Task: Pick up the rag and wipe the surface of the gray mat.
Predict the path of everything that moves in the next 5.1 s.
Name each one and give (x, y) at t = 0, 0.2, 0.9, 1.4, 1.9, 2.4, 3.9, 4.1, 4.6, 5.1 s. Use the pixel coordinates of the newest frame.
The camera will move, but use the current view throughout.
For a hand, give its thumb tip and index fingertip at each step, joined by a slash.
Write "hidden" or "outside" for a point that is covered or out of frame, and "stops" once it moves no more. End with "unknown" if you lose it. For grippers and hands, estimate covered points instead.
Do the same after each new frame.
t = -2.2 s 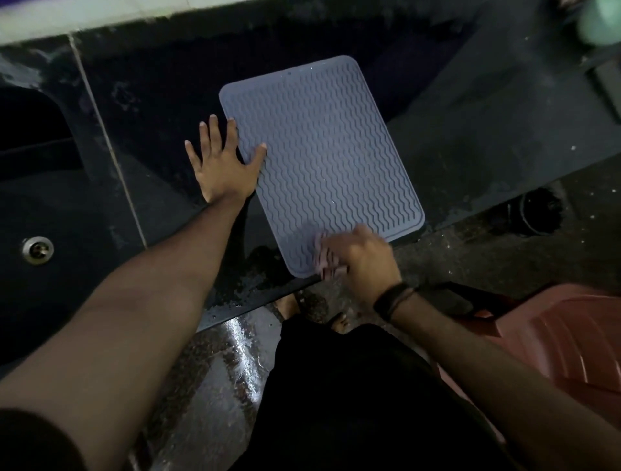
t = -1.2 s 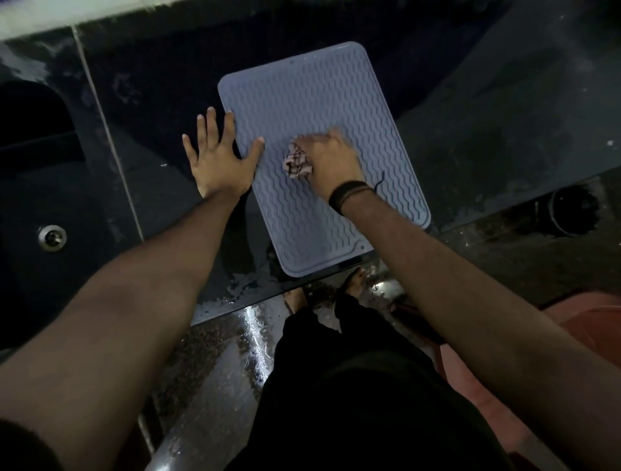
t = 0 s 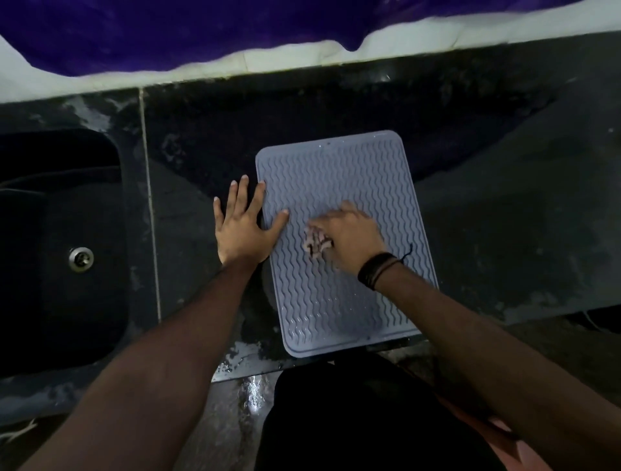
checkered rag: (318, 242) (286, 175) (284, 169) (306, 161) (325, 193) (320, 172) (336, 286) (339, 309) (293, 326) (323, 351)
right hand: (327, 245)/(313, 219) (304, 171)/(288, 149) (294, 171)/(293, 154) (322, 159)/(318, 151) (334, 204)/(331, 180) (335, 175)/(329, 153) (337, 315)/(340, 277) (346, 325)/(341, 299) (306, 331)/(295, 300) (338, 360)/(321, 329)

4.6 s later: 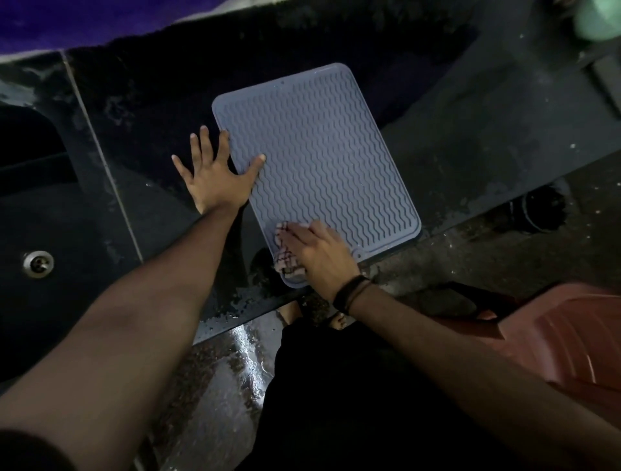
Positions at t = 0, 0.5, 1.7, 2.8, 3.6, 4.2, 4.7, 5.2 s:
checkered rag: (289, 253) (323, 269) (323, 169) (298, 132) (293, 98) (276, 103) (310, 96) (314, 97)
right hand: (303, 253)/(286, 230) (339, 272)/(316, 250) (338, 180)/(325, 149) (312, 134)/(294, 112) (308, 101)/(306, 87) (293, 100)/(276, 81) (319, 104)/(320, 85) (326, 97)/(316, 80)

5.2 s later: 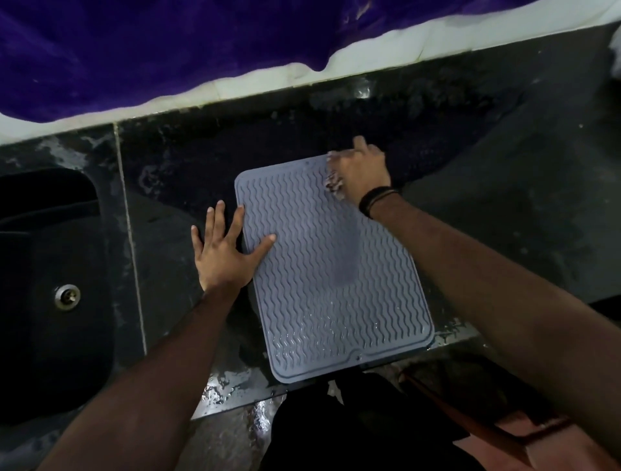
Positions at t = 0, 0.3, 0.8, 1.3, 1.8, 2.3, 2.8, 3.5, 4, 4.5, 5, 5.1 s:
checkered rag: (335, 181) (362, 167) (283, 190) (306, 166) (311, 210) (305, 203) (314, 191) (284, 192) (308, 188) (333, 251) (345, 297) (349, 315)
right hand: (346, 183)/(339, 164) (369, 173)/(377, 164) (295, 181)/(285, 172) (323, 169)/(319, 151) (325, 210)/(317, 190) (319, 203)/(308, 188) (328, 195)/(323, 180) (295, 189)/(287, 175) (320, 193)/(315, 171) (342, 253)/(336, 228) (353, 316)/(347, 278) (358, 333)/(349, 299)

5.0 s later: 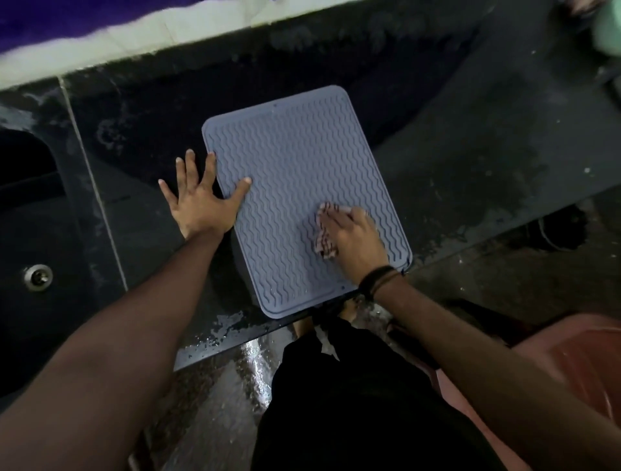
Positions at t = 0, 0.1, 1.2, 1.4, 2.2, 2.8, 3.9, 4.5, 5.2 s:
checkered rag: (327, 231) (332, 248) (329, 234) (345, 269) (356, 284) (350, 257) (366, 260) (374, 272) (378, 292)
left hand: (246, 178)/(208, 155) (246, 178)/(208, 155) (250, 184)/(207, 155) (249, 184)/(208, 155) (248, 183)/(209, 155) (249, 184)/(209, 157) (248, 182)/(208, 156) (251, 183)/(209, 156) (325, 222)/(298, 174)
right hand: (336, 248)/(326, 213) (342, 262)/(331, 232) (335, 249)/(330, 218) (357, 277)/(347, 250) (366, 289)/(356, 268) (356, 268)/(350, 242) (376, 269)/(371, 246) (387, 281)/(371, 267) (387, 301)/(373, 282)

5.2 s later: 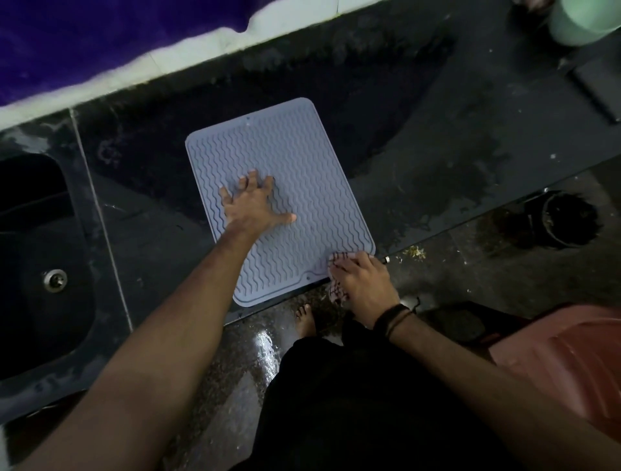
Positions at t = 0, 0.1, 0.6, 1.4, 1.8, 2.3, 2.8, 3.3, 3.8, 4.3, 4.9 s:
checkered rag: (339, 278) (346, 275) (349, 250) (352, 266) (345, 208) (341, 214) (360, 264) (341, 209) (329, 253) (279, 251) (328, 206)
right hand: (346, 285)/(335, 269) (357, 276)/(346, 266) (360, 253)/(347, 235) (363, 269)/(347, 254) (355, 215)/(348, 195) (354, 219)/(343, 199) (370, 259)/(350, 250) (351, 215)/(339, 196) (335, 268)/(323, 244) (293, 253)/(279, 234) (338, 210)/(329, 188)

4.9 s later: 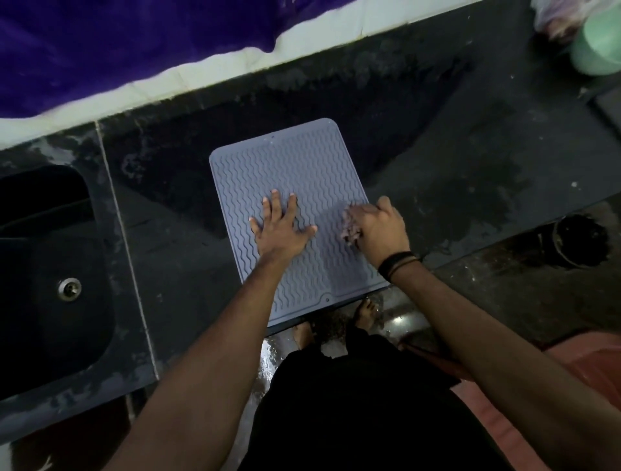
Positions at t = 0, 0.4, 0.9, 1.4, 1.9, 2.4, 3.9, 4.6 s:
checkered rag: (351, 228) (352, 204) (305, 187) (259, 160) (250, 146) (291, 154) (336, 252) (302, 255)
left hand: (315, 226)/(290, 194) (314, 225)/(290, 194) (308, 217)/(287, 196) (308, 216)/(287, 195) (308, 217)/(287, 194) (309, 215)/(287, 193) (309, 219)/(288, 195) (275, 240)/(248, 211)
right hand: (361, 232)/(352, 211) (363, 201)/(354, 188) (316, 185)/(305, 166) (271, 151)/(255, 145) (264, 146)/(259, 140) (300, 138)/(283, 130) (346, 261)/(339, 238) (314, 262)/(305, 235)

